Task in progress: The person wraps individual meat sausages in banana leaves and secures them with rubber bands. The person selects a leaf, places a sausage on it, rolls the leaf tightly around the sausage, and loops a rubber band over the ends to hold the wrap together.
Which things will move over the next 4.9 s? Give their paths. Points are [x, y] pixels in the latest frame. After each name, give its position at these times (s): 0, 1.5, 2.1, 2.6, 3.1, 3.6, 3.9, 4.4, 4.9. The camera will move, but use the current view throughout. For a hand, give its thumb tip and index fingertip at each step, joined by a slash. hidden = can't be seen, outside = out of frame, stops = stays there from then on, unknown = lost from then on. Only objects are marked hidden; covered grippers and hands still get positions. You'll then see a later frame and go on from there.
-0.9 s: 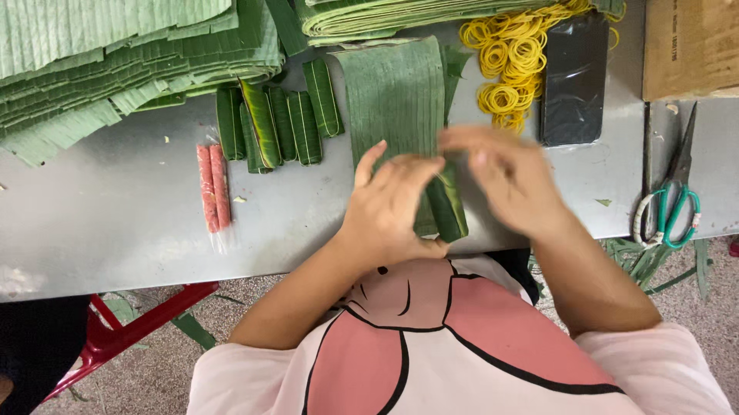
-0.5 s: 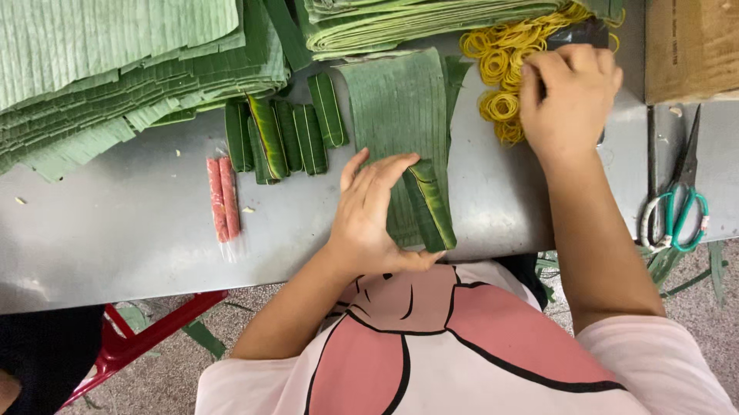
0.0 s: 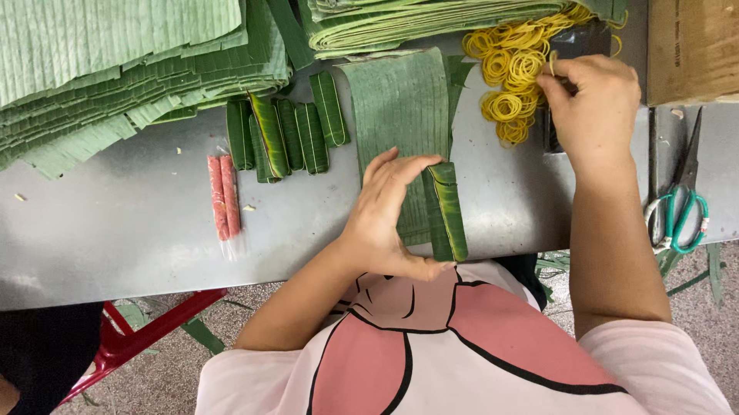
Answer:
banana leaf wrapped roll: [446, 212] [315, 157] [396, 194] [340, 211] [268, 152] stops
yellow rubber band: [552, 63] [397, 187] [402, 193] hidden hidden hidden hidden hidden hidden
pale banana leaf sheet: [104, 39] [104, 39] [104, 39] [104, 39] [104, 39] [94, 58] [342, 59] [461, 52] [467, 57]
left hand: [443, 263]/[433, 160] [377, 196]/[330, 117] [445, 236]/[398, 135] [375, 252]/[364, 149] [260, 41]/[216, 27] outside/[190, 23] [382, 50]/[366, 14] [323, 93]/[290, 62] [307, 64]/[315, 67]
right hand: [548, 84]/[552, 75] [496, 251]/[452, 245] [441, 228]/[415, 183] [451, 148]/[415, 184] [435, 175]/[411, 179] [436, 192]/[421, 182] [420, 132]/[434, 74] [476, 95]/[466, 79] [479, 107]/[471, 89]

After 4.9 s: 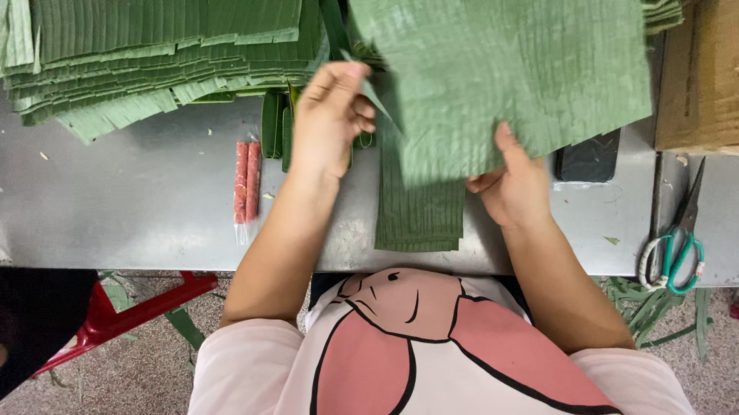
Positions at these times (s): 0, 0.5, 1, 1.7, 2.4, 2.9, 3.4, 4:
pale banana leaf sheet: [502, 81] [465, 92] [427, 104] [423, 90] [304, 68] [335, 45] stops
long banana leaf strip: hidden hidden hidden hidden [700, 118] [633, 97] [607, 93] [380, 105]
green banana leaf sheet: [167, 25] [167, 25] [167, 25] [167, 25] [167, 25] [214, 36] [273, 49] [477, 88]
left hand: [347, 68]/[354, 71] [102, 131]/[147, 167] [353, 124]/[360, 113] [362, 101]/[384, 87] outside unknown
right hand: [504, 129]/[496, 111] [498, 133]/[473, 115] [462, 164]/[452, 144] [422, 196]/[422, 182] [656, 179]/[651, 207] [619, 167]/[594, 209] [558, 172]/[521, 204] [486, 149]/[452, 161]

